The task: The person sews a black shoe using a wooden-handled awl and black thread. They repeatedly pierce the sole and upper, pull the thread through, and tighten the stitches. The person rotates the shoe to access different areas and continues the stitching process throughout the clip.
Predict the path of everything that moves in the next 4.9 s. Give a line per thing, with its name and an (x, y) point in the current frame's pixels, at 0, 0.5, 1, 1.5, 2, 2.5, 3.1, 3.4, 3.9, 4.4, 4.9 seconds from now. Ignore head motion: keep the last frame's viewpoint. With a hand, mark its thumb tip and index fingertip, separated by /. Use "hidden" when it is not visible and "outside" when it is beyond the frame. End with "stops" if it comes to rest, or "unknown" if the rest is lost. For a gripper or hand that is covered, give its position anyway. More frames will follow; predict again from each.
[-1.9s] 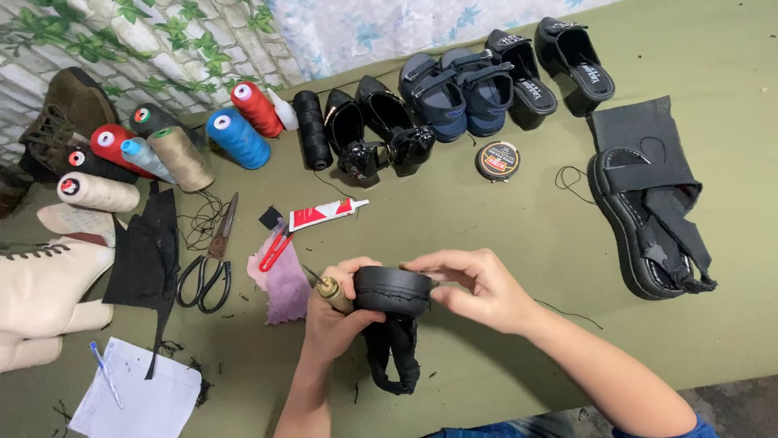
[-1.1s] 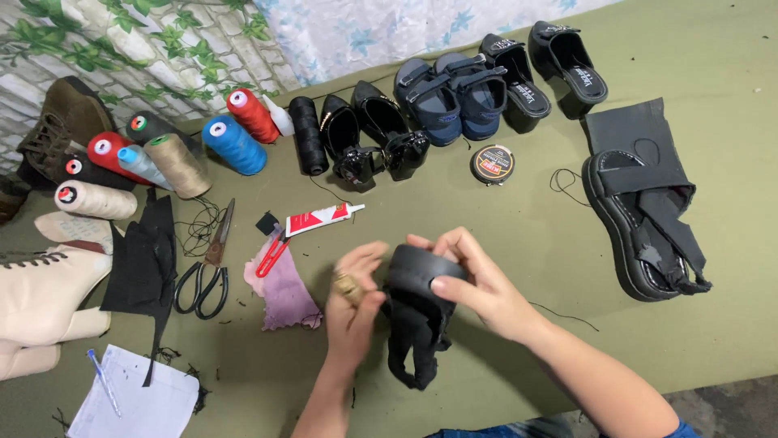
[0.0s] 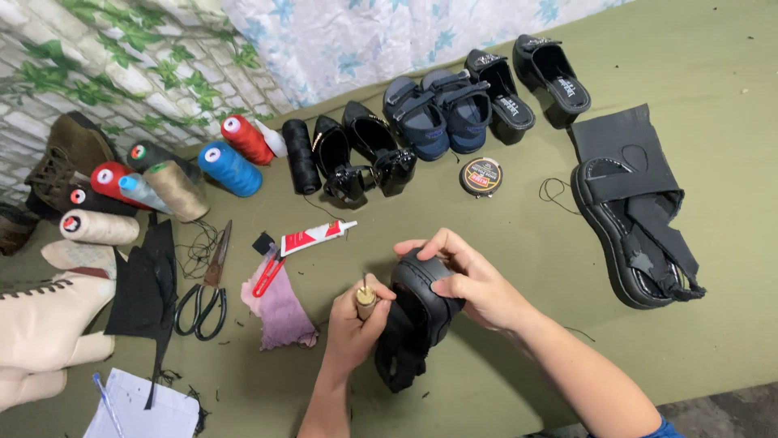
black platform sandal: (416, 314) (417, 306) (407, 310) (408, 315) (404, 311) (383, 321) (367, 341) (378, 329) (401, 312) (393, 332) (369, 367)
wooden-handled awl: (365, 298) (356, 321) (347, 346) (365, 343) (371, 335) (273, 309) (331, 340) (320, 360) (365, 371) (349, 383) (262, 350)
black stitching thread: (576, 331) (572, 325) (537, 312) (534, 321) (527, 321) (330, 307) (504, 329) (513, 329) (523, 322) (524, 325) (321, 369)
left hand: (384, 300)/(390, 303) (380, 316)/(378, 327) (384, 335)/(380, 350) (385, 338)/(386, 346) (387, 328)/(389, 335) (289, 315)/(301, 304) (354, 341)/(359, 322) (353, 346)/(351, 355) (395, 356)/(390, 362) (383, 366)/(378, 370) (282, 363)/(287, 367)
right hand: (439, 290)/(426, 263) (442, 281)/(418, 264) (420, 297)/(396, 278) (428, 288)/(426, 274) (431, 283)/(439, 281) (406, 296)/(392, 278) (366, 355)/(373, 326) (385, 331)/(396, 312) (408, 309)/(423, 300) (400, 331)/(413, 326) (374, 374)/(411, 339)

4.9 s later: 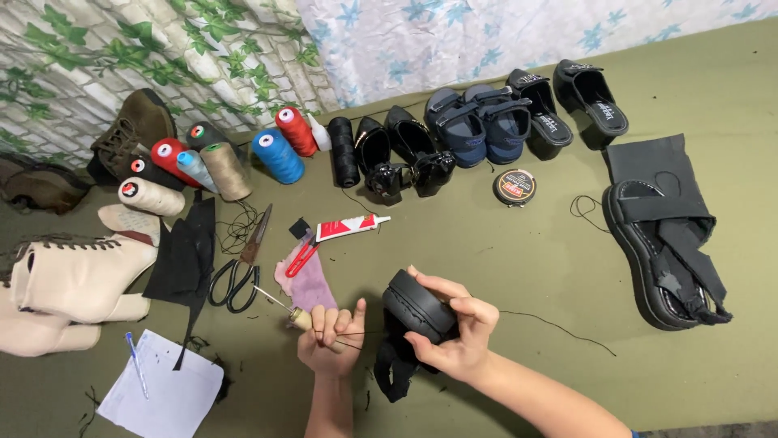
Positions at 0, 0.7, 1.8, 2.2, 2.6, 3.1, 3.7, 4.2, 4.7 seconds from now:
black platform sandal: (411, 328) (410, 326) (407, 322) (404, 333) (411, 354) (415, 348) (429, 343) (434, 344) (426, 346)
wooden-handled awl: (298, 318) (336, 295) (338, 286) (335, 295) (358, 337) (359, 333) (378, 332) (386, 334) (372, 338)
black stitching thread: (355, 337) (371, 326) (367, 316) (366, 334) (543, 328) (540, 325) (572, 332) (573, 331) (550, 318)
left hand: (315, 332)/(318, 337) (357, 313)/(355, 317) (359, 296)/(371, 283) (356, 302)/(361, 273) (380, 347)/(375, 289) (381, 343)/(374, 287) (402, 337)/(393, 283) (411, 338)/(403, 285) (397, 339)/(390, 290)
right hand: (414, 337)/(453, 307) (416, 336)/(454, 308) (408, 336)/(439, 302) (405, 345)/(439, 307) (433, 361)/(440, 322) (443, 338)/(445, 336) (468, 325)/(475, 326) (455, 340)/(452, 342) (458, 347)/(462, 352)

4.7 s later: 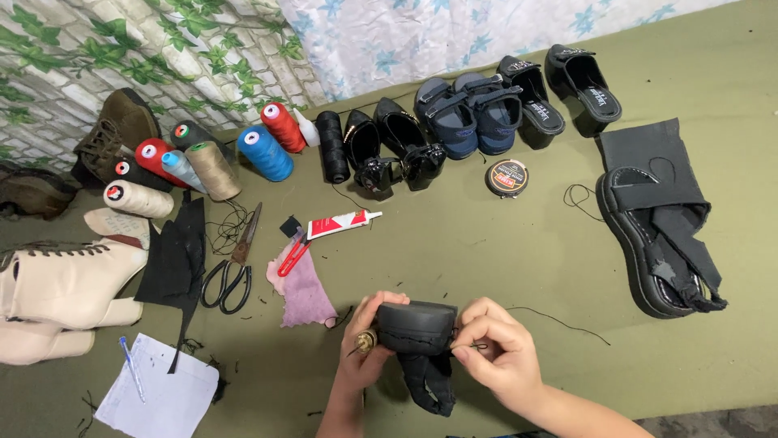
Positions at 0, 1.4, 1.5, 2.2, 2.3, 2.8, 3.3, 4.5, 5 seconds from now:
black platform sandal: (421, 349) (417, 350) (435, 355) (454, 339) (451, 339) (451, 339) (437, 326) (431, 318) (430, 312)
wooden-handled awl: (365, 342) (350, 323) (364, 329) (385, 337) (395, 349) (280, 338) (373, 326) (415, 322) (414, 324)
black stitching thread: (547, 316) (540, 316) (540, 316) (496, 306) (507, 296) (526, 275) stops
left hand: (391, 342)/(383, 292) (376, 329)/(367, 296) (389, 331)/(381, 301) (403, 340)/(401, 317) (412, 353)/(404, 327) (298, 338)/(304, 329) (372, 345)/(370, 314) (411, 340)/(410, 309) unknown
right hand: (454, 348)/(458, 353) (427, 308)/(442, 325) (434, 305)/(451, 325) (508, 280)/(523, 300) (536, 270)/(551, 289) (432, 325)/(444, 263) (445, 336)/(423, 311) (458, 337)/(426, 319) (455, 330)/(426, 320)

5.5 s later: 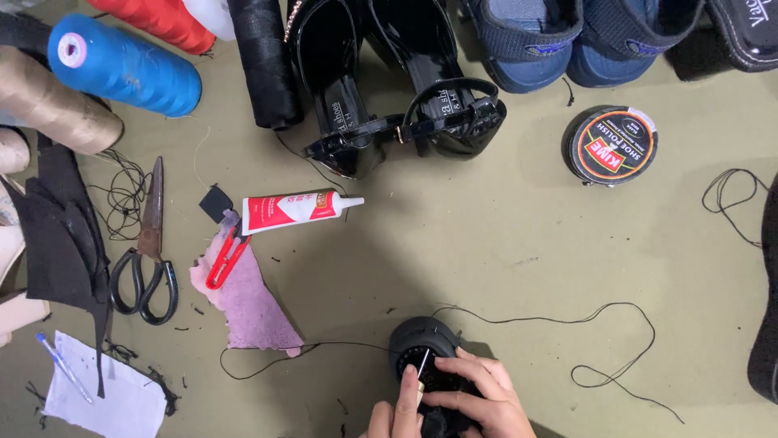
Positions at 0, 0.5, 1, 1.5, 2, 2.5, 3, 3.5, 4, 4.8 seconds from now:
black platform sandal: (435, 380) outside outside outside stops
wooden-handled awl: (402, 428) outside outside outside outside outside outside outside outside outside
black stitching thread: (581, 320) (581, 320) (581, 320) (581, 320) (493, 354) (461, 350) (466, 352) (439, 363) (452, 359) (435, 381)
right hand: (456, 415)/(426, 398) outside/(472, 373) outside outside/(466, 435) outside outside outside outside outside outside

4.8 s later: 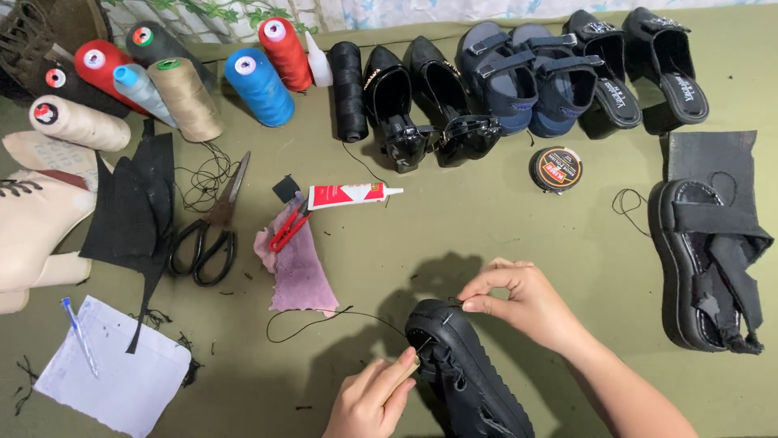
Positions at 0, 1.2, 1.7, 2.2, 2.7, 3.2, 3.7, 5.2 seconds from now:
black platform sandal: (464, 371) (464, 371) (467, 376) (500, 359) (492, 373) (491, 377) (492, 373) (478, 401)
wooden-handled awl: (406, 369) (404, 363) (408, 362) (434, 324) (428, 340) (430, 344) (426, 349) (404, 389)
black stitching thread: (459, 301) (456, 309) (462, 314) (468, 275) (561, 328) stops
left hand: (407, 378)/(408, 352) (405, 374)/(405, 349) (411, 373)/(408, 345) (437, 339)/(431, 312) (430, 351)/(428, 324) (423, 355)/(429, 328) (425, 364)/(423, 335) (400, 405)/(405, 373)
right hand: (461, 305)/(461, 303) (455, 314)/(460, 321) (473, 321)/(464, 314) (490, 284)/(473, 280) (458, 328)/(464, 296) (461, 322)/(466, 299) (462, 322)/(466, 299) (459, 358)/(462, 313)

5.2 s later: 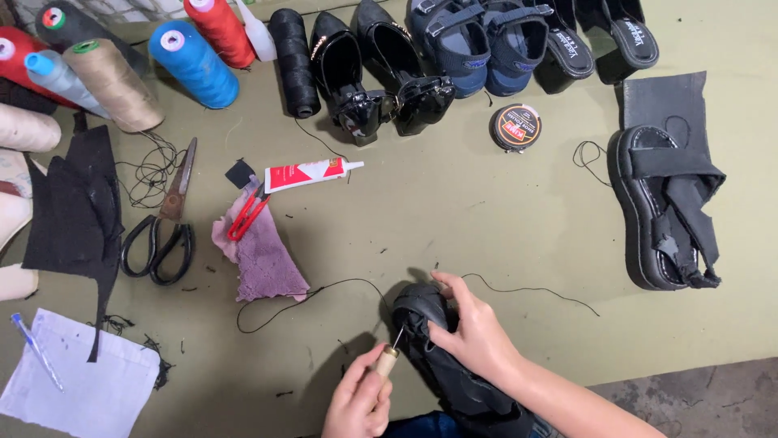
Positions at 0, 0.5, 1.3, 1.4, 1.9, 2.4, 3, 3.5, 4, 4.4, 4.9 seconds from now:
black platform sandal: (456, 363) (462, 353) (466, 333) (466, 334) (464, 337) (464, 339) (467, 341) (469, 341) (464, 345) (447, 346) (444, 374)
wooden-handled awl: (385, 361) (384, 369) (402, 351) (405, 353) (386, 341) (380, 327) (369, 339) (370, 323) (371, 309) (374, 273) (389, 284)
black stitching thread: (523, 290) (523, 290) (523, 290) (523, 290) (523, 290) (360, 270) (369, 293) (341, 335) (347, 319) (538, 300) (538, 300)
left hand: (382, 377)/(385, 345) (375, 383)/(381, 357) (403, 365)/(399, 337) (406, 367)/(402, 339) (388, 356)/(382, 330) (374, 334)/(382, 316) (356, 349)/(368, 328) (136, 432)/(143, 436) (389, 323)/(383, 306) (402, 289)/(395, 288) (416, 314)/(407, 310)
right hand: (433, 324)/(433, 279) (443, 308)/(451, 264) (458, 307)/(468, 310) (455, 303)/(466, 307) (452, 302)/(462, 304) (454, 302)/(464, 304) (455, 301)/(466, 304) (456, 300)/(466, 301) (474, 341)/(464, 297) (461, 358)/(450, 334) (501, 357)/(509, 304)

